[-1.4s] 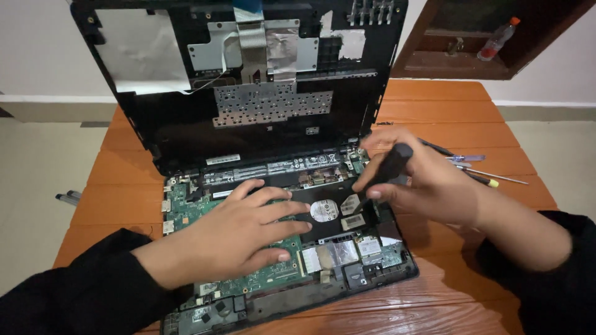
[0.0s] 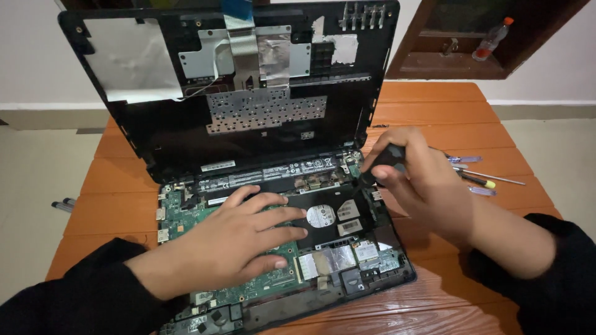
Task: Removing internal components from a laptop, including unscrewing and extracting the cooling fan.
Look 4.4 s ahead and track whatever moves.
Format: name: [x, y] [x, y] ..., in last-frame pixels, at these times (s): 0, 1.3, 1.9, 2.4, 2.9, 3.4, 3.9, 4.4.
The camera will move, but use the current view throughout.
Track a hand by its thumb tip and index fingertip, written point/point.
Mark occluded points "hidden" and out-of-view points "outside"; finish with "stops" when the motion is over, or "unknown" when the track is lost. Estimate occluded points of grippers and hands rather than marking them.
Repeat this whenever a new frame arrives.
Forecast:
black-handled screwdriver: [377, 167] [375, 175] [360, 165] [358, 159] [365, 165] [374, 136] [365, 138] [365, 137]
right hand: [380, 170]/[377, 152] [372, 181]/[382, 160] [360, 168]/[360, 148] [358, 153]/[344, 133] [353, 179]/[357, 161] [385, 132]/[374, 90] [373, 131]/[359, 100] [367, 130]/[362, 101]

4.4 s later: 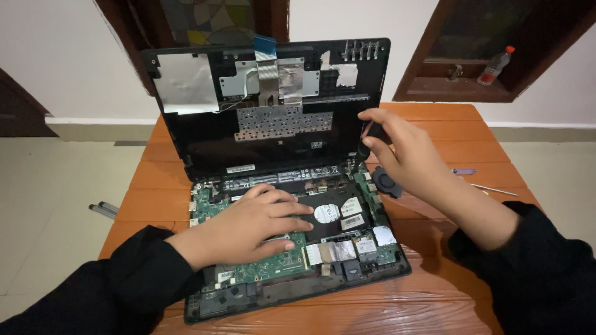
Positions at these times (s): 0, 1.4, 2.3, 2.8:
black-handled screwdriver: [366, 146] [379, 155] stops
left hand: [294, 246]/[311, 231] [294, 245]/[307, 230] [292, 243]/[304, 229] [287, 233]/[289, 228]
right hand: [367, 140]/[363, 117] [373, 163]/[368, 138] [372, 164]/[368, 140] [370, 160]/[375, 142]

